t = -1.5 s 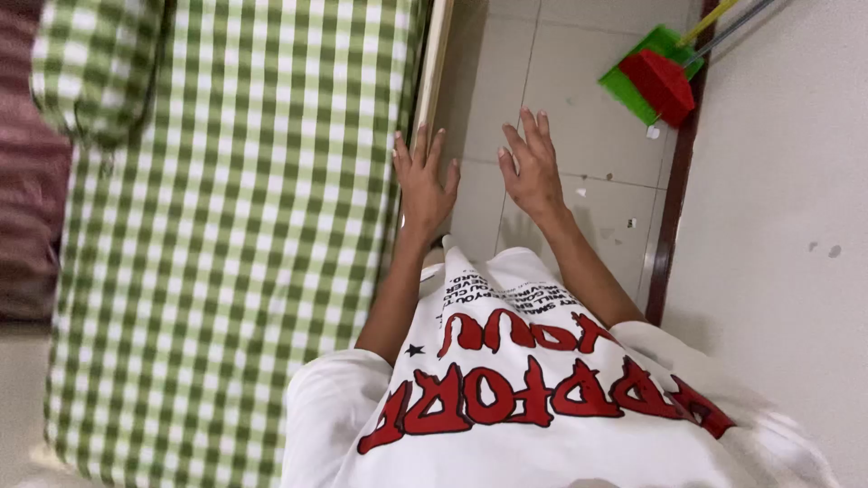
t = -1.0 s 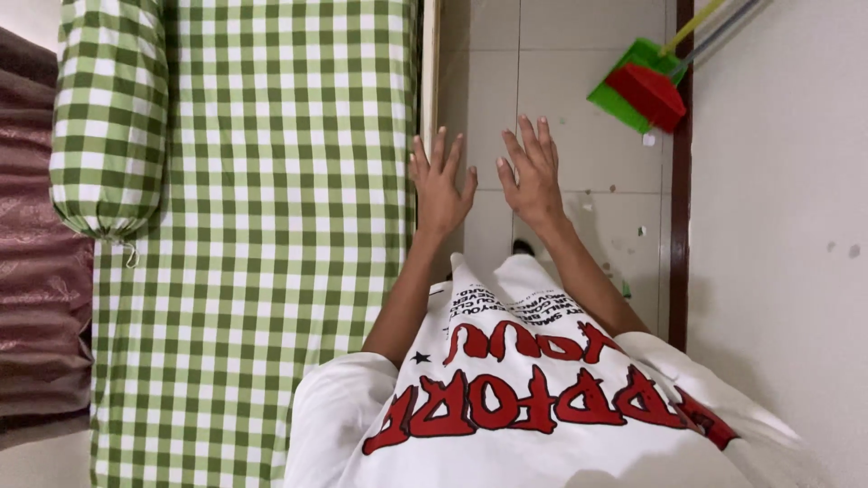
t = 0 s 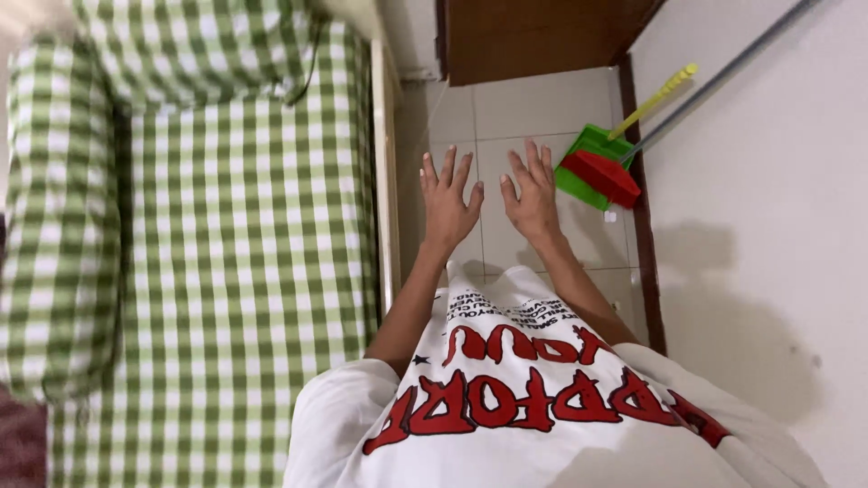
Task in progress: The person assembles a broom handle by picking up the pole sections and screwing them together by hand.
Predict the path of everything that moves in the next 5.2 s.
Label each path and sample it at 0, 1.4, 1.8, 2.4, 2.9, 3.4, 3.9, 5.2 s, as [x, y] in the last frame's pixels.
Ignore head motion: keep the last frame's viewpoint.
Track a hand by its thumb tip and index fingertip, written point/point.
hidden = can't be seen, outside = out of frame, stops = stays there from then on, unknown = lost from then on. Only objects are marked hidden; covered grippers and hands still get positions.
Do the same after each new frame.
broom with gray pole and red head: [705, 92] [705, 92] [705, 92] [705, 92] [705, 92] [705, 92] [705, 92] [657, 72]
left hand: [479, 186]/[469, 155] [448, 93]/[432, 64] [448, 151]/[418, 134] [491, 216]/[458, 202] [538, 192]/[510, 170] [638, 106]/[618, 73] [733, 51]/[722, 14] [714, 53]/[703, 39]
right hand: [503, 179]/[511, 153] [495, 77]/[497, 55] [485, 118]/[476, 99] [526, 177]/[517, 158] [586, 153]/[580, 132] [687, 73]/[687, 49] [797, 12]/outside [783, 3]/outside

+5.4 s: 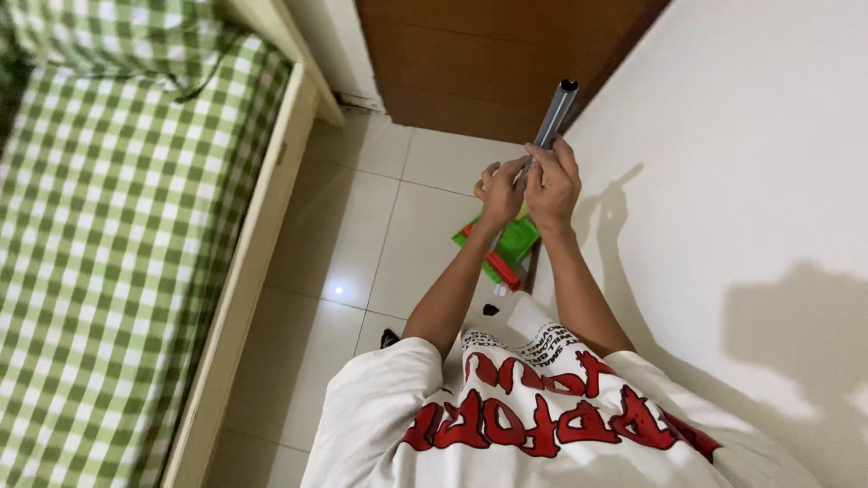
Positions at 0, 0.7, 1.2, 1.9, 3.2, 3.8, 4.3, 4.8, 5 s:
broom with gray pole and red head: [528, 165] [410, 178] [306, 204] [261, 221] [272, 384] [257, 392] [315, 379] [375, 346] [376, 351]
left hand: [528, 177]/[526, 161] [404, 194]/[397, 179] [291, 219]/[279, 211] [253, 207]/[237, 213] [260, 382]/[255, 394] [239, 385]/[245, 391] [287, 367]/[297, 370] [359, 329]/[366, 340] [353, 334]/[363, 346]
right hand: [538, 160]/[530, 146] [374, 169]/[380, 144] [231, 211]/[224, 192] [169, 198]/[145, 164] [218, 459]/[171, 482] [197, 447]/[154, 482] [289, 412]/[258, 458] [379, 341]/[362, 392] [372, 353]/[352, 403]

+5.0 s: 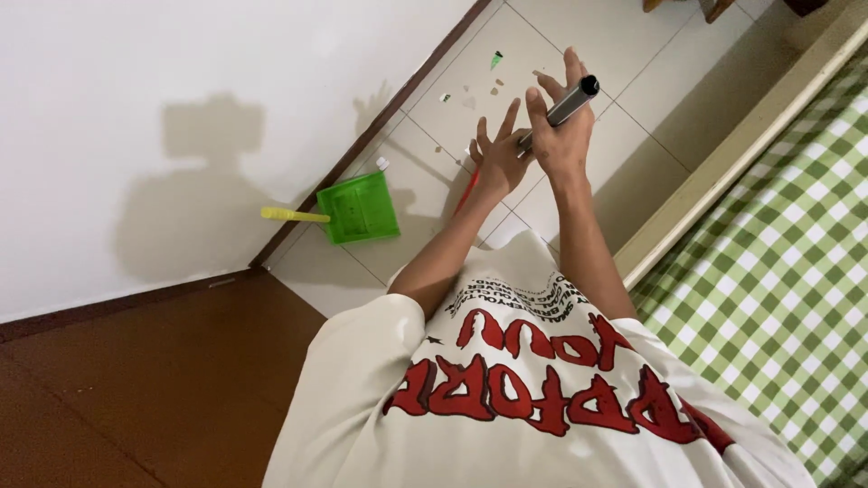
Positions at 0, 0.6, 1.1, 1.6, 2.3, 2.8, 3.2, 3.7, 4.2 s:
broom with gray pole and red head: [525, 142] [641, 83] [675, 52] [693, 41] outside outside [714, 16] [656, 64] [650, 77]
left hand: [538, 152]/[535, 136] [648, 93]/[632, 95] [717, 28]/[694, 28] outside outside outside outside [730, 5]/[692, 11] [724, 7]/[688, 2]
right hand: [531, 93]/[574, 55] [685, 32]/outside [776, 34]/[760, 28] [693, 42]/[712, 9] outside outside [672, 24]/[665, 22] [623, 82]/[636, 52] [608, 87]/[611, 57]

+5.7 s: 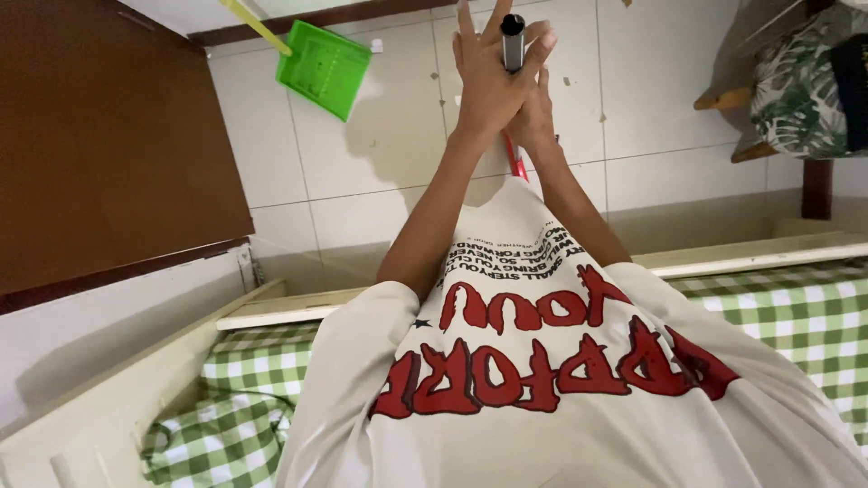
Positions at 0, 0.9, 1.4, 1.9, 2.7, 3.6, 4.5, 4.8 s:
broom with gray pole and red head: [513, 102] [608, 111] [567, 108] [493, 107] [555, 114] [399, 151] [477, 158] [467, 144]
left hand: [550, 43]/[543, 35] [690, 66]/[671, 57] [610, 57]/[594, 58] [526, 61]/[514, 64] [613, 60]/[598, 53] [427, 117]/[419, 91] [522, 138]/[517, 70] [493, 125]/[470, 94]
right hand: [491, 102]/[496, 68] [568, 101]/[594, 62] [543, 100]/[559, 63] [470, 116]/[477, 77] [527, 99]/[539, 64] [380, 124]/[382, 90] [465, 135]/[483, 113] [472, 135]/[478, 130]

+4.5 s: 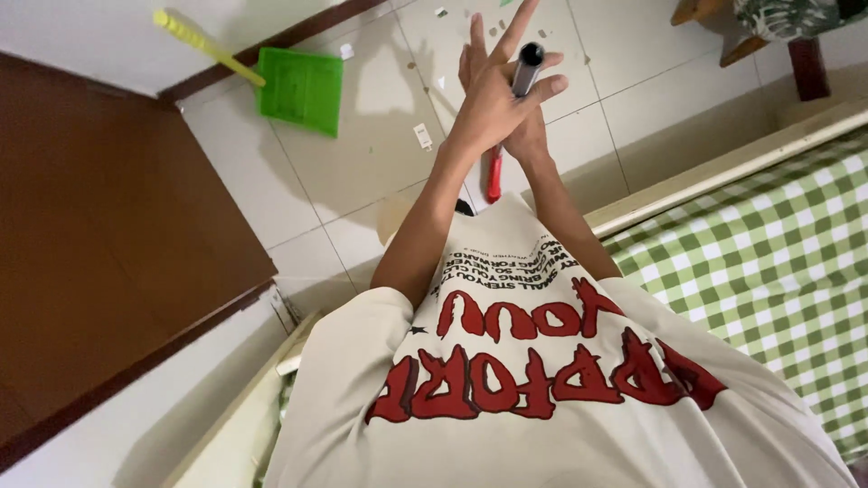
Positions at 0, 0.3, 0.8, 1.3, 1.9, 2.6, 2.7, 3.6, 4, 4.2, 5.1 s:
broom with gray pole and red head: [510, 122] [492, 113] [418, 88] [466, 127] [436, 143] [323, 101] [325, 105] [264, 110] [196, 42] [145, 15] [261, 88]
left hand: [565, 83]/[547, 13] [527, 81]/[513, 49] [440, 47]/outside [537, 149]/[530, 137] [473, 110]/[475, 41] [355, 105]/[378, 89] [354, 117]/[377, 104] [244, 61]/[269, 58] outside outside [225, 26]/[256, 32]
right hand: [485, 105]/[496, 78] [483, 106]/[487, 100] [424, 73]/[427, 69] [448, 104]/[479, 66] [438, 121]/[457, 109] [337, 72]/[373, 67] [334, 78]/[370, 70] [272, 100]/[288, 90] [212, 46]/[227, 33] [152, 8]/outside [276, 93]/[287, 69]

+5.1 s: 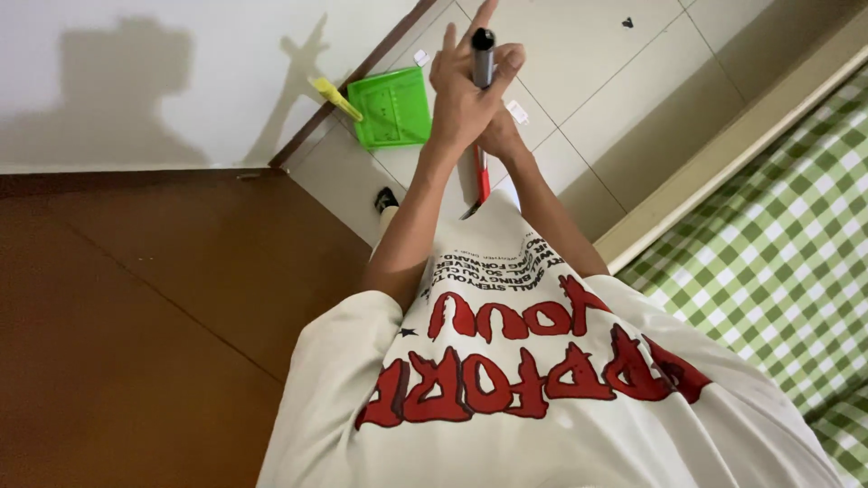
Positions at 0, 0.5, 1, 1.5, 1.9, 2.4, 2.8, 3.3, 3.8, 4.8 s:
broom with gray pole and red head: [481, 115] [392, 99] [428, 99] [445, 107] [394, 108] [428, 117] [475, 113] [439, 116] [413, 107] [481, 122]
left hand: [523, 61]/[518, 59] [408, 51]/[404, 48] [459, 39]/[452, 38] [474, 58]/[463, 58] [413, 57]/[403, 60] [460, 74]/[449, 86] [516, 68]/[503, 69] [458, 69]/[451, 74] [449, 58]/[420, 84] [544, 73]/[525, 72]
right hand: [458, 119]/[462, 92] [378, 110]/[378, 73] [413, 107]/[413, 78] [432, 127]/[426, 98] [378, 118]/[368, 81] [404, 113]/[404, 79] [450, 111]/[454, 80] [420, 110]/[419, 90] [392, 109]/[397, 76] [449, 124]/[452, 88]

